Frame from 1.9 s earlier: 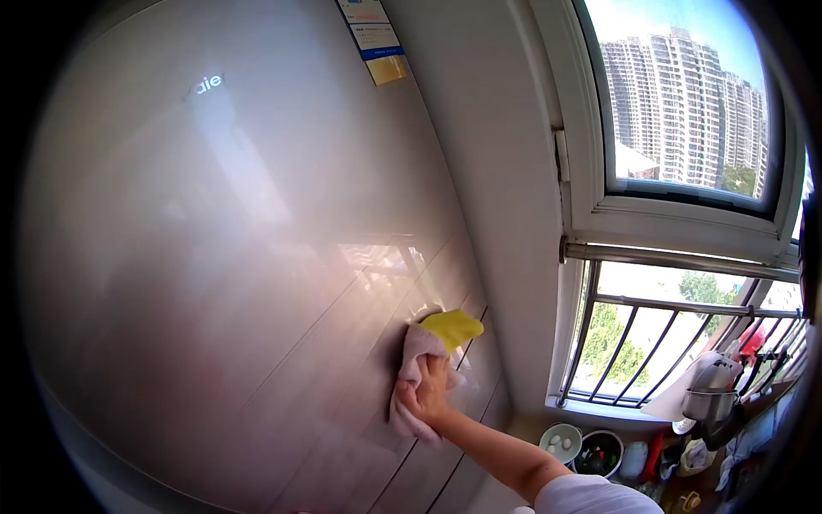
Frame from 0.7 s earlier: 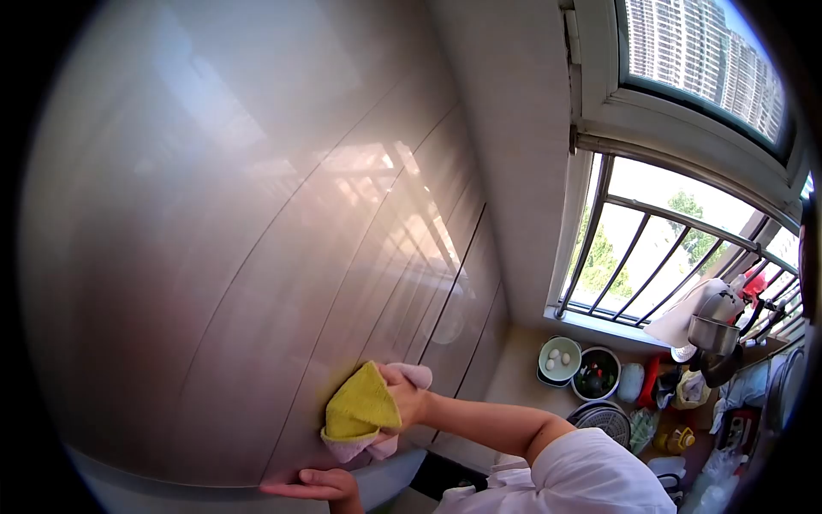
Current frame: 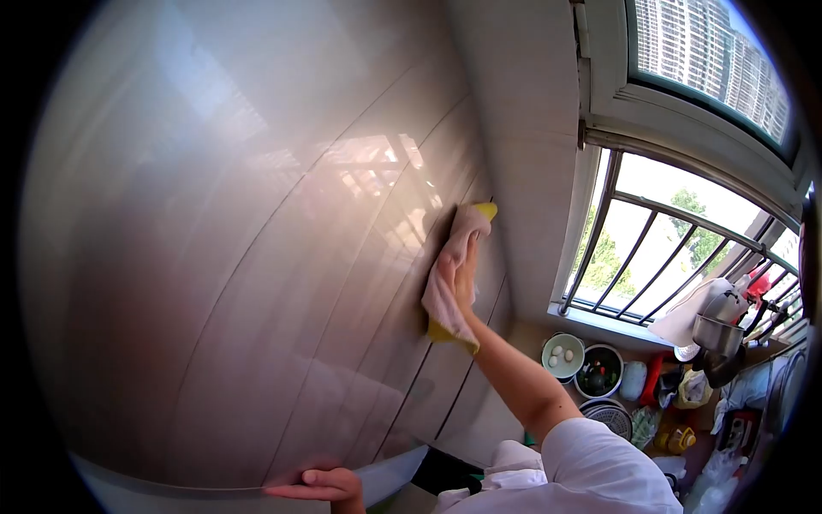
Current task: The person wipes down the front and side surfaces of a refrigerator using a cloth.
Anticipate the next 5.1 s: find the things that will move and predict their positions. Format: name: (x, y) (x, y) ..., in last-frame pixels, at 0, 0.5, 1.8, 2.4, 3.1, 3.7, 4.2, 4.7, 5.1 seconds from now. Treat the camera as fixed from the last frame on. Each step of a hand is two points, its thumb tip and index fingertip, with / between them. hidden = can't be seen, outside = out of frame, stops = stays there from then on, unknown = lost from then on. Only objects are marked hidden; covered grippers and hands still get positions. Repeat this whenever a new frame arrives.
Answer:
yellow and pink cleaning cloth: (452, 270) (442, 303) (461, 323) (478, 280) (459, 308) (438, 300) (244, 295) (342, 442) (285, 446)
left hand: (303, 477)/(262, 483) (305, 471)/(261, 484) (305, 474)/(263, 477) (303, 471)/(261, 474) (305, 472)/(262, 478) (310, 474)/(264, 476) (319, 466)/(272, 475) (317, 491)/(288, 462) (311, 504)/(287, 465)
right hand: (444, 256)/(466, 228) (414, 325)/(433, 281) (452, 327)/(451, 314) (468, 295)/(467, 272) (455, 332)/(448, 318) (412, 354)/(409, 320) (252, 366)/(215, 341) (354, 463)/(318, 456) (300, 476)/(253, 451)

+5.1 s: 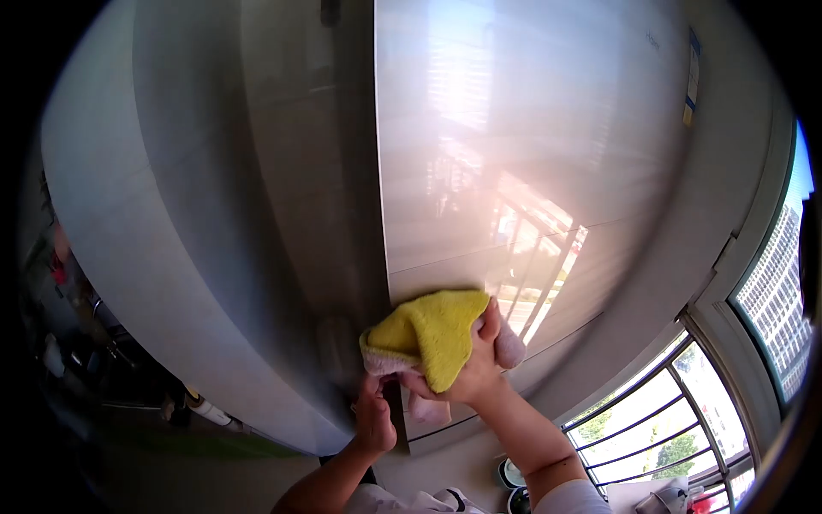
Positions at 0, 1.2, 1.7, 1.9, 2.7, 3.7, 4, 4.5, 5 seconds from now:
yellow and pink cleaning cloth: (434, 342) (420, 162) (431, 333) (431, 364) (344, 208) (384, 226) (395, 348) (357, 115) (351, 163)
left hand: (377, 404)/(376, 360) (346, 395)/(344, 363) (351, 410)/(353, 371) (366, 445)/(383, 392) (407, 248)/(363, 144) (447, 298)/(427, 213) (436, 376)/(428, 325) (391, 110)/(378, 73) (403, 164)/(365, 106)
right hand: (404, 374)/(403, 324) (389, 196)/(370, 126) (387, 349)/(393, 322) (386, 403)/(396, 362) (382, 363)/(440, 340) (390, 377)/(442, 343) (402, 392)/(433, 360) (395, 376)/(428, 363) (400, 376)/(432, 364)

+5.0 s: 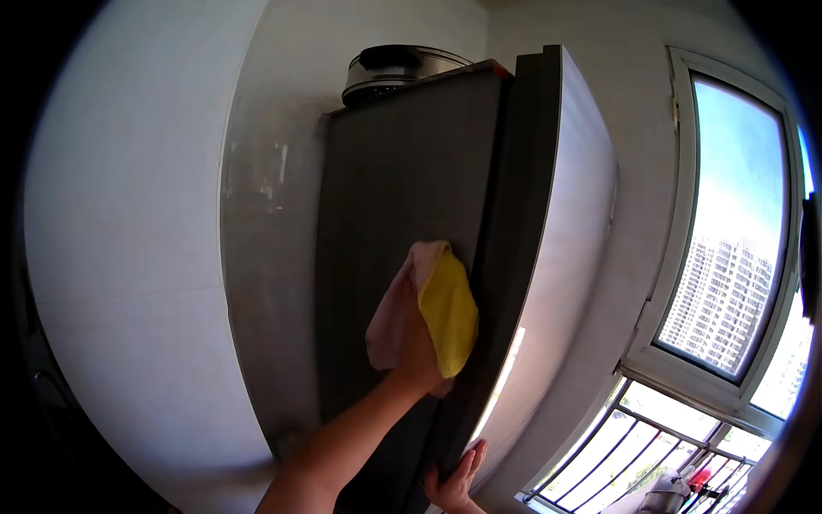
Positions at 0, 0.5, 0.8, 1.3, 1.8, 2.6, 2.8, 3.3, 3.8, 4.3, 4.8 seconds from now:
yellow and pink cleaning cloth: (429, 311) (444, 201) (455, 147) (413, 138) (356, 182) (407, 339) (384, 257) (382, 423) (368, 326) (364, 322) (370, 337)
left hand: (475, 313)/(440, 266) (494, 199)/(477, 157) (496, 150)/(484, 108) (440, 139)/(423, 105) (363, 164)/(360, 169) (446, 360)/(445, 344) (415, 265)/(395, 242) (396, 415)/(389, 405) (392, 325)/(382, 310) (389, 322)/(369, 299) (380, 337)/(366, 316)

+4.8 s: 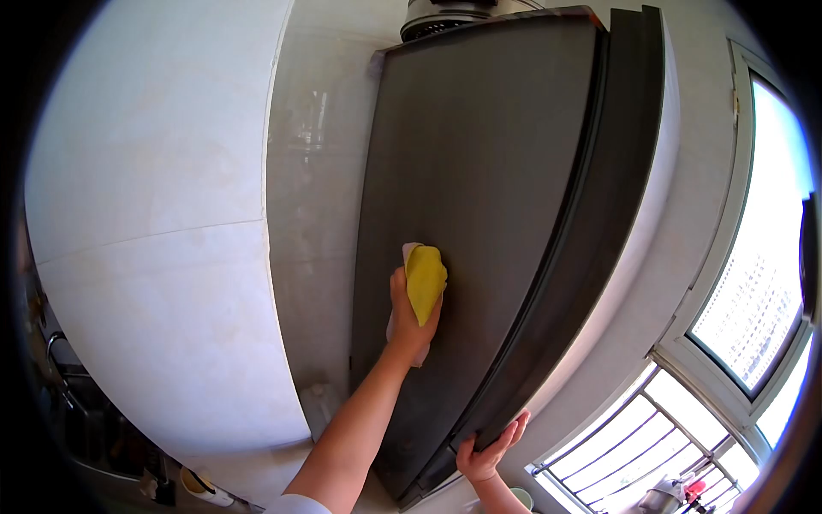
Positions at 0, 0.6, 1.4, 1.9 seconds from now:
yellow and pink cleaning cloth: (421, 289) (440, 345) (465, 335) (445, 398)
left hand: (433, 289)/(419, 266) (466, 351)/(446, 320) (489, 338)/(472, 307) (463, 401)/(460, 379)

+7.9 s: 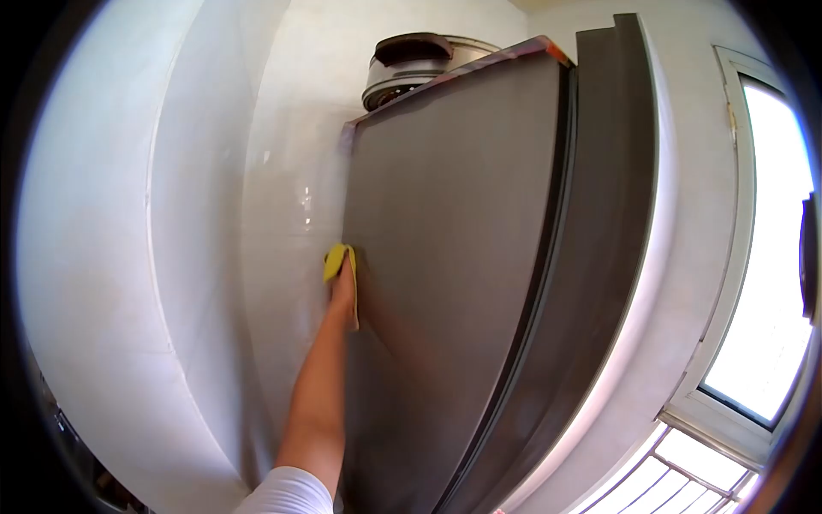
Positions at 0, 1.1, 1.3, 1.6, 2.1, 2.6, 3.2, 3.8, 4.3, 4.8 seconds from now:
yellow and pink cleaning cloth: hidden (368, 335) (346, 377) (377, 454) (449, 357) (435, 475) outside outside (592, 282) (522, 433)

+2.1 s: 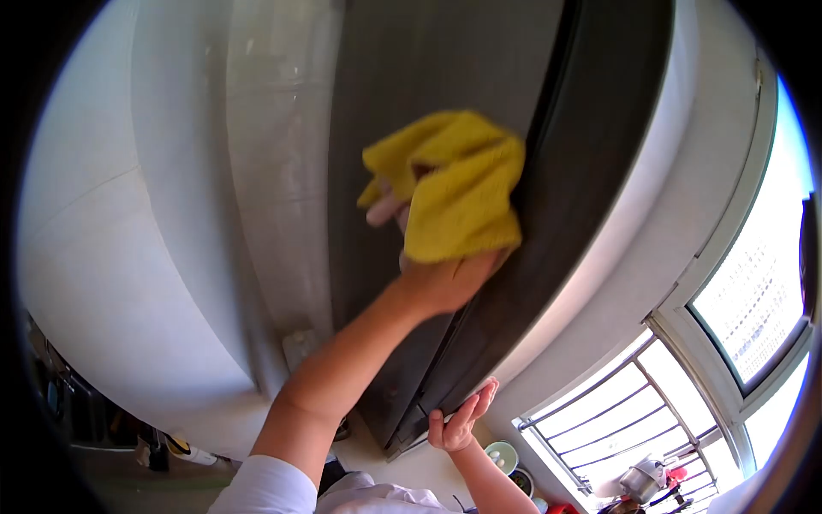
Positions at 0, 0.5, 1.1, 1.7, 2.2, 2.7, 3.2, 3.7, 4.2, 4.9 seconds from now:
yellow and pink cleaning cloth: (447, 186) (428, 336) (416, 419) (430, 398) (621, 86) (533, 274) (426, 416) (441, 400) (448, 389) (433, 425)
left hand: (492, 247)/(496, 213) (462, 370)/(468, 337) (441, 439)/(447, 425) (462, 420)/(466, 386) (696, 136)/(681, 57) (568, 314)/(582, 256) (433, 420)/(438, 410) (448, 402)/(464, 393) (446, 398)/(468, 378) (446, 451)/(455, 430)
right hand: (435, 415)/(474, 394) (439, 428)/(470, 395) (444, 452)/(450, 425) (482, 476)/(496, 440) (503, 468)/(505, 453) (494, 453)/(489, 444) (480, 475)/(475, 466) (470, 468)/(463, 458) (463, 464)/(457, 454) (443, 458)/(471, 434)

